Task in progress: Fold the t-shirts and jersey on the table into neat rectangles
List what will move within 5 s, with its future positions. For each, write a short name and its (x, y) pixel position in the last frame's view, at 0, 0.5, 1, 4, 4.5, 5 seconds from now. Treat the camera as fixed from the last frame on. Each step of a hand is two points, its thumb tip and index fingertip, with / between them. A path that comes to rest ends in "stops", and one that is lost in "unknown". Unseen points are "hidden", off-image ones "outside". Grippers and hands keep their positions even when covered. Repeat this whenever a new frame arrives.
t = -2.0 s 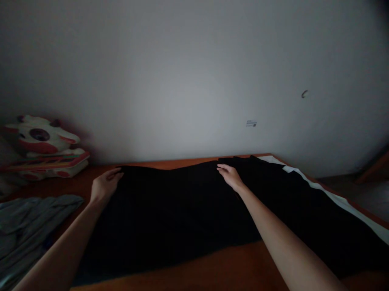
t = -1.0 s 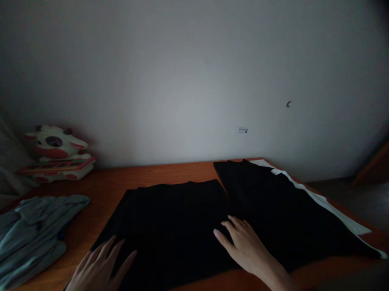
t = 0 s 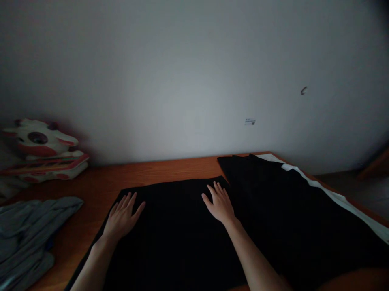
black t-shirt: (170, 233) (171, 227) (171, 225) (328, 192) (249, 183) (249, 183)
left hand: (140, 207)/(135, 195) (140, 206)/(135, 195) (140, 206)/(134, 195) (273, 146)/(266, 139) (204, 220)/(210, 213) (172, 220)/(176, 216)
right hand: (203, 195)/(208, 185) (205, 193)/(208, 187) (205, 194)/(208, 187) (348, 204)/(363, 199) (255, 222)/(256, 205) (215, 213)/(216, 206)

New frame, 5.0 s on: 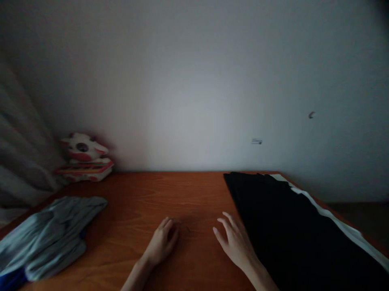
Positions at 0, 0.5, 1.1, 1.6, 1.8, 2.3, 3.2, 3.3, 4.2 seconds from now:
grey t-shirt: (53, 230) (53, 230) (56, 235) (58, 231) (61, 212) (175, 206) (171, 206) (171, 207) (180, 229)
left hand: (178, 228)/(181, 225) (164, 218)/(165, 217) (63, 221)/(35, 212) (43, 211)/(35, 214) (55, 185)/(45, 187) (173, 211)/(178, 207) (165, 211)/(160, 209) (163, 211)/(157, 207) (185, 240)/(193, 233)
right hand: (216, 226)/(218, 220) (199, 226)/(202, 230) (201, 226)/(203, 226) (201, 226)/(201, 229) (202, 224)/(202, 226) (198, 229)/(207, 207) unknown

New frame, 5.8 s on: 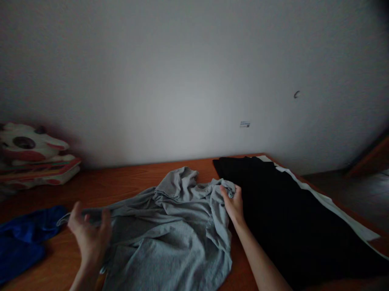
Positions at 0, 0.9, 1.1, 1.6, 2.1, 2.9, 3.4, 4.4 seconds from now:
grey t-shirt: (170, 234) (160, 237) (160, 237) (156, 232) (156, 237) (158, 235) (157, 234) (157, 228)
left hand: (110, 207)/(88, 197) (155, 215)/(152, 200) (149, 211)/(151, 211) unknown
right hand: (222, 187)/(229, 184) (202, 211)/(202, 210) (204, 206)/(206, 207) (233, 187)/(238, 191) (209, 199)/(211, 196) (212, 197)/(210, 189) (221, 188)/(217, 183) (205, 184)/(205, 174)

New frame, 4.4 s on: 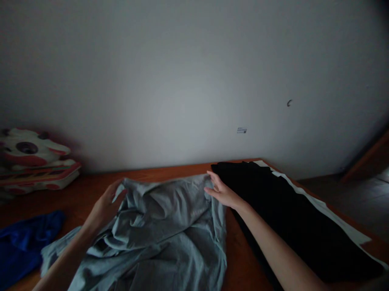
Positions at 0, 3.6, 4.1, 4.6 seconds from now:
grey t-shirt: (158, 233) hidden (168, 241) (170, 237)

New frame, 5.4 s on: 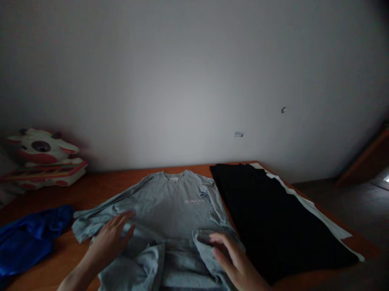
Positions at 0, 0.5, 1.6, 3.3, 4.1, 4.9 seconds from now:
grey t-shirt: (170, 226) (161, 221) (168, 220) (169, 220) (164, 222) (163, 220)
right hand: (215, 251)/(209, 239) (206, 204)/(213, 192) (228, 198)/(230, 189) (244, 199)/(247, 189) (216, 218)/(216, 210) (182, 211)/(181, 203)

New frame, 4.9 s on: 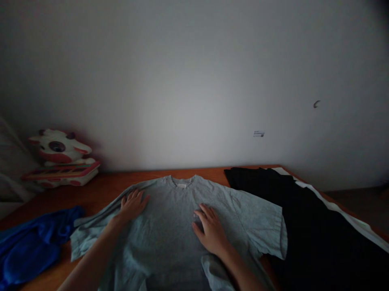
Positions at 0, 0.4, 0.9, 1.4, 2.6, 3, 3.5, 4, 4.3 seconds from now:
grey t-shirt: (173, 230) (174, 230) (173, 233) (173, 233) hidden (174, 242) (177, 241) (176, 242) (175, 244)
right hand: (195, 223)/(193, 213) (195, 223)/(193, 213) (193, 230)/(193, 213) (218, 205)/(222, 194) (202, 219)/(200, 212) (202, 218)/(200, 213) (201, 221)/(198, 217) (167, 201)/(169, 202) (155, 199)/(159, 200)

